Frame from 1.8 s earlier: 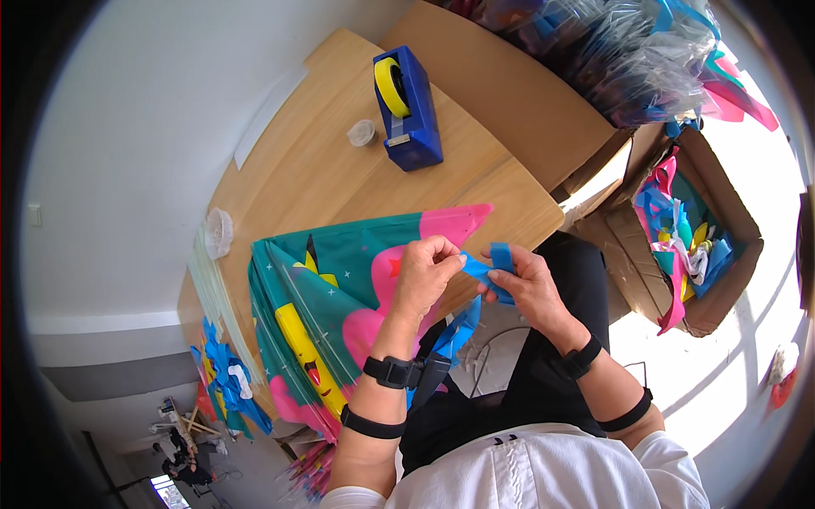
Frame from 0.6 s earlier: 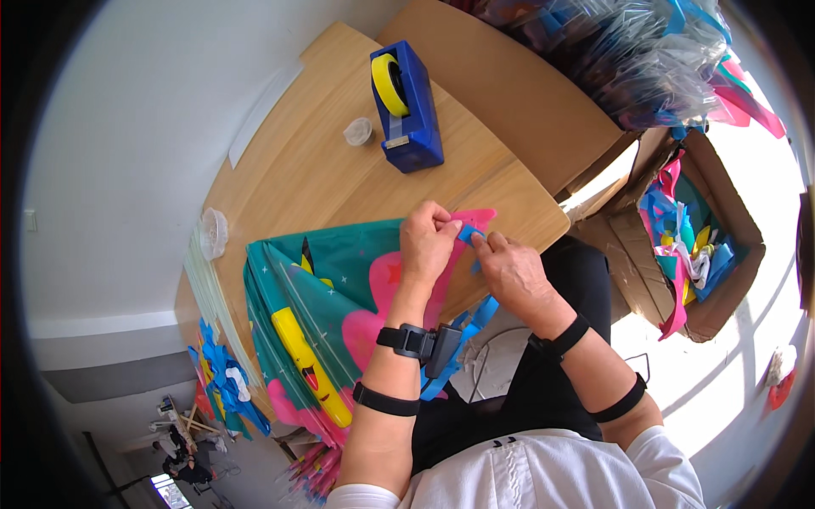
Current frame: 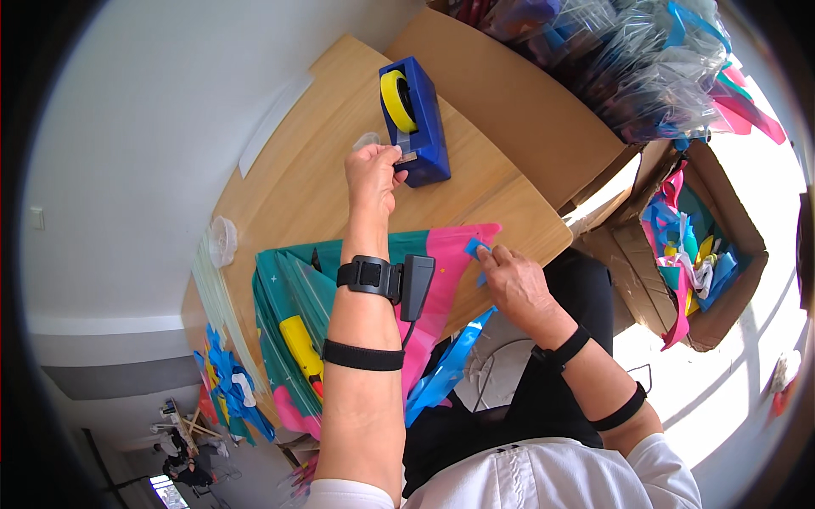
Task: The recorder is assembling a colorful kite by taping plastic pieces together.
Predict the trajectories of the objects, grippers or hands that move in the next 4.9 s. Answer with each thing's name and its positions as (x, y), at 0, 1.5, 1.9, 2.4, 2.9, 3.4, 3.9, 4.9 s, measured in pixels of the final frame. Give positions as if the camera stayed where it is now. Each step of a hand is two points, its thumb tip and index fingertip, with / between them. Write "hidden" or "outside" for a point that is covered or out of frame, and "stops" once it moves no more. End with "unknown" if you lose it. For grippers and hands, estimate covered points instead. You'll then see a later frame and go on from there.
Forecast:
teal and pink plastic kite sheets: (325, 309) (325, 309) (325, 309) (336, 320) (353, 319) (346, 311) stops
blue plastic ribbon strips: (476, 249) (479, 248) (477, 247) (464, 280) (508, 287) (496, 286) (493, 281) (476, 259)
piece of clear tape: (404, 145) (473, 240) hidden hidden hidden hidden hidden hidden
left hand: (397, 144)/(397, 149) (467, 239)/(462, 236) (467, 238)/(459, 227) (427, 251)/(437, 236) (413, 382)/(414, 382) (481, 284)/(473, 290) (473, 284)/(469, 290) (472, 252)/(456, 253)
right hand: (491, 274)/(486, 250) (491, 273)/(486, 250) (492, 274)/(486, 251) (492, 313)/(474, 279) (493, 295)/(479, 284) (486, 295)/(479, 292) (491, 287)/(483, 287) (498, 279)/(489, 259)

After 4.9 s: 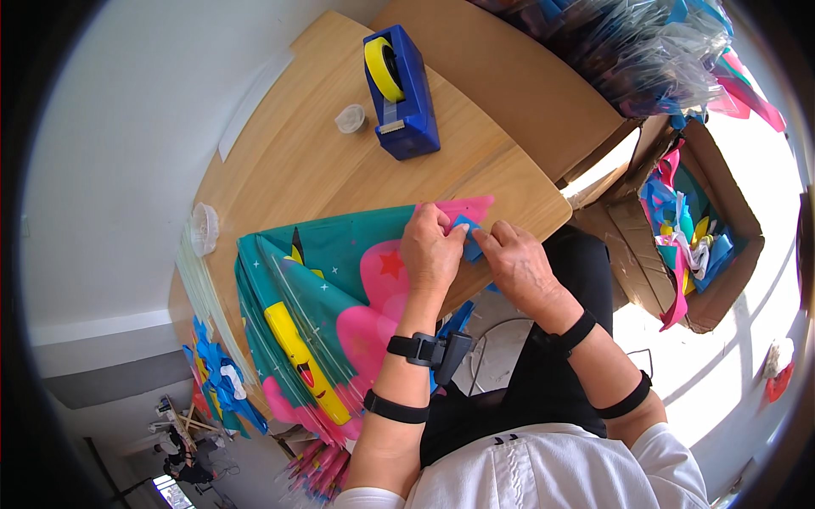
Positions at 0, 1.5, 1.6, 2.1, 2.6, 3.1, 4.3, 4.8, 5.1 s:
blue plastic ribbon strips: (467, 235) (464, 231) (465, 231) (464, 230) (465, 232) (466, 239) (473, 267) (480, 267) (465, 272)
piece of clear tape: hidden (388, 140) (392, 143) (457, 207) (462, 220) hidden hidden hidden hidden
left hand: (462, 228)/(445, 229) (383, 139)/(384, 144) (385, 142)/(388, 147) (450, 195)/(445, 200) (453, 216)/(448, 211) (411, 210)/(417, 189) (468, 266)/(454, 279) (456, 263)/(450, 270) (453, 261)/(450, 267)
right hand: (492, 256)/(482, 236) (485, 253)/(477, 225) (485, 254)/(477, 226) (485, 252)/(475, 225) (483, 251)/(478, 228) (487, 270)/(474, 239) (473, 278)/(467, 273) (485, 273)/(477, 268) (481, 285)/(471, 279)

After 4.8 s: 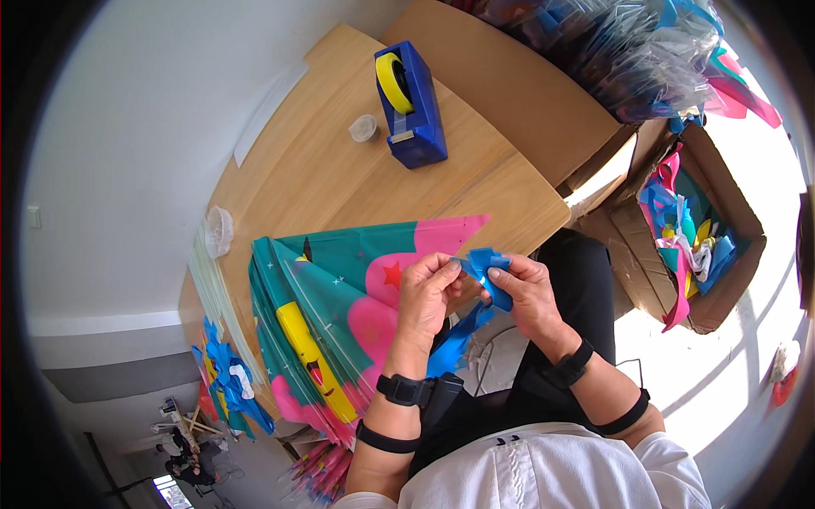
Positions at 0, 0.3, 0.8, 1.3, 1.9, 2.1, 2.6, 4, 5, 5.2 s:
blue plastic ribbon strips: (484, 267) (470, 272) (466, 255) (463, 252) (460, 252) (458, 252) (459, 251) (462, 250) (465, 252) (462, 261)
piece of clear tape: hidden hidden hidden hidden (402, 127) (397, 126) (400, 150) (459, 233) (462, 237) hidden
left hand: (461, 263)/(456, 270) (459, 262)/(456, 268) (459, 238)/(450, 243) (453, 236)/(444, 238) (394, 129)/(395, 132) (393, 128)/(394, 130) (395, 152)/(395, 155) (456, 228)/(449, 228) (446, 224)/(433, 213) (421, 212)/(409, 203)
right hand: (489, 272)/(481, 267) (485, 284)/(476, 279) (485, 268)/(477, 251) (479, 264)/(476, 247) (476, 265)/(476, 250) (473, 265)/(474, 250) (480, 269)/(473, 242) (476, 261)/(478, 249) (481, 265)/(477, 246) (486, 281)/(471, 252)

